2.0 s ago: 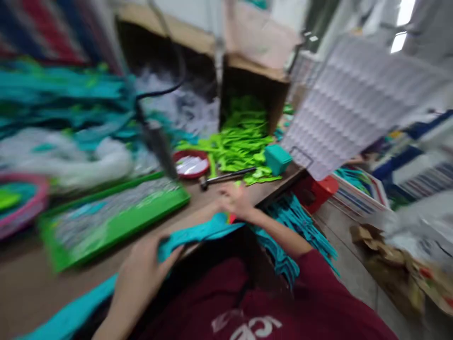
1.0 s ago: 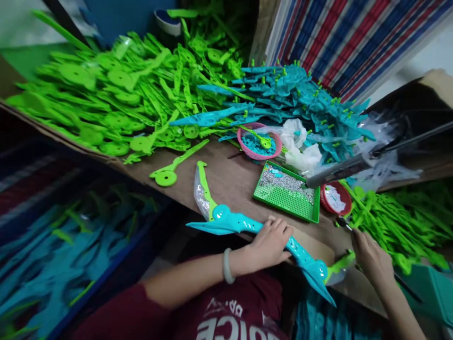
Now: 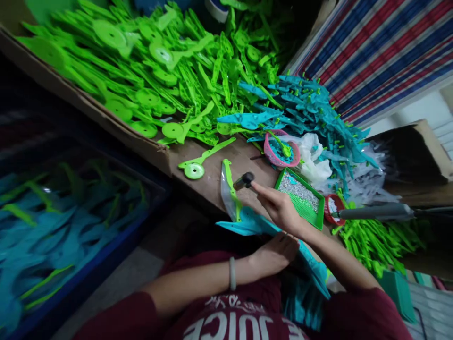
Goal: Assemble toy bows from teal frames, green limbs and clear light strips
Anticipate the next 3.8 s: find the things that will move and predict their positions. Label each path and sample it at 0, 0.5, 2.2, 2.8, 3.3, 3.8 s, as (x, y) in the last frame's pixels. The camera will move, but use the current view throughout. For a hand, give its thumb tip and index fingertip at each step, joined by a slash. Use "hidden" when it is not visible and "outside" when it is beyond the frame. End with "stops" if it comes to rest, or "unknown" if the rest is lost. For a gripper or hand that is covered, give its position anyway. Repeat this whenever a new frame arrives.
assembled teal and green toy bow: (283, 236) (272, 237) (290, 234) (294, 236) (291, 237) (309, 241)
small hammer with black handle: (268, 196) hidden (346, 247) stops
left hand: (293, 253)/(300, 247) (283, 247)/(292, 246) (297, 252)/(302, 241) (298, 258)/(304, 236) (294, 251)/(303, 236) (320, 258)/(318, 241)

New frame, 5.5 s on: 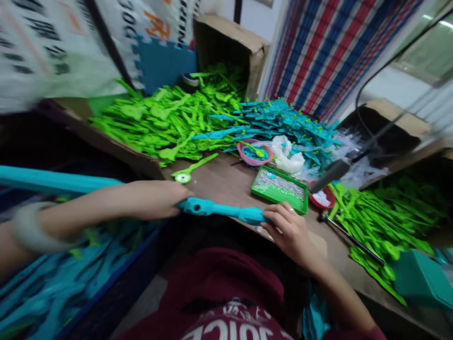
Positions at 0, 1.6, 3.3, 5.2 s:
right hand: (264, 228)/(261, 218) (230, 253)/(221, 238) outside unknown

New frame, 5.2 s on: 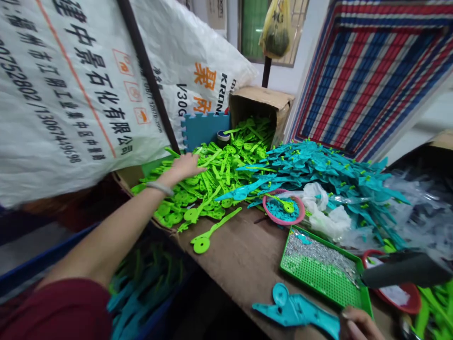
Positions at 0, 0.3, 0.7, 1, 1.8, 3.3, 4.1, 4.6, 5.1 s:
green bow limb with round end: hidden (193, 154) (292, 274) (317, 303) (314, 301) (301, 318) (311, 323) (315, 325) (286, 272)
left hand: (211, 155)/(207, 158) (200, 159)/(196, 161) (286, 316)/(288, 290) outside/(310, 305) (313, 320)/(303, 336) (297, 336)/(289, 308) outside outside (290, 292)/(283, 287)

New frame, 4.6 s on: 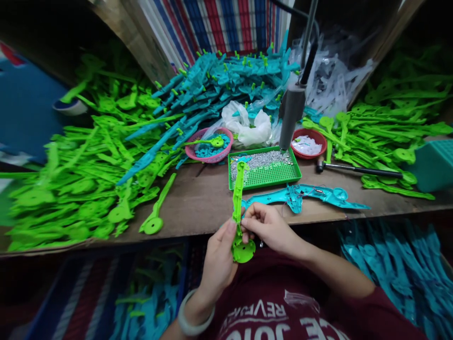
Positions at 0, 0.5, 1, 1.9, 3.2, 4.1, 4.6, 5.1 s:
teal bow frame half: (295, 196) (296, 195) (285, 209) stops
green bow limb with round end: (239, 208) (209, 193) (200, 182) (227, 182) (242, 196) (248, 203) (242, 207) (244, 210)
left hand: (238, 222)/(243, 236) (212, 203)/(219, 204) (193, 205)/(196, 195) (234, 177)/(240, 183) (241, 206)/(248, 194) (248, 212)/(251, 197) (242, 212)/(251, 208) (243, 212)/(248, 230)
right hand: (234, 222)/(246, 225) (265, 196)/(267, 194) (220, 200)/(217, 185) (235, 161)/(237, 168) (250, 197)/(246, 199) (256, 198)/(256, 207) (249, 204)/(245, 209) (245, 209)/(251, 208)

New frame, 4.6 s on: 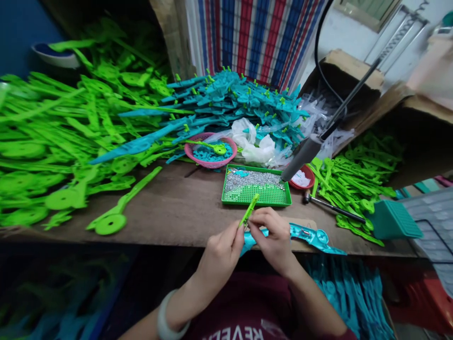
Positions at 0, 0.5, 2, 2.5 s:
teal bow frame half: (289, 232) (289, 232) (270, 222) (264, 213)
green bow limb with round end: (243, 224) (243, 228) (171, 208) (178, 206)
left hand: (241, 229)/(248, 226) (242, 229)/(242, 250) (187, 207)/(188, 212) (194, 207)/(198, 213)
right hand: (251, 222)/(247, 226) (247, 226)/(250, 226) (228, 241)/(227, 239) (210, 235)/(209, 217)

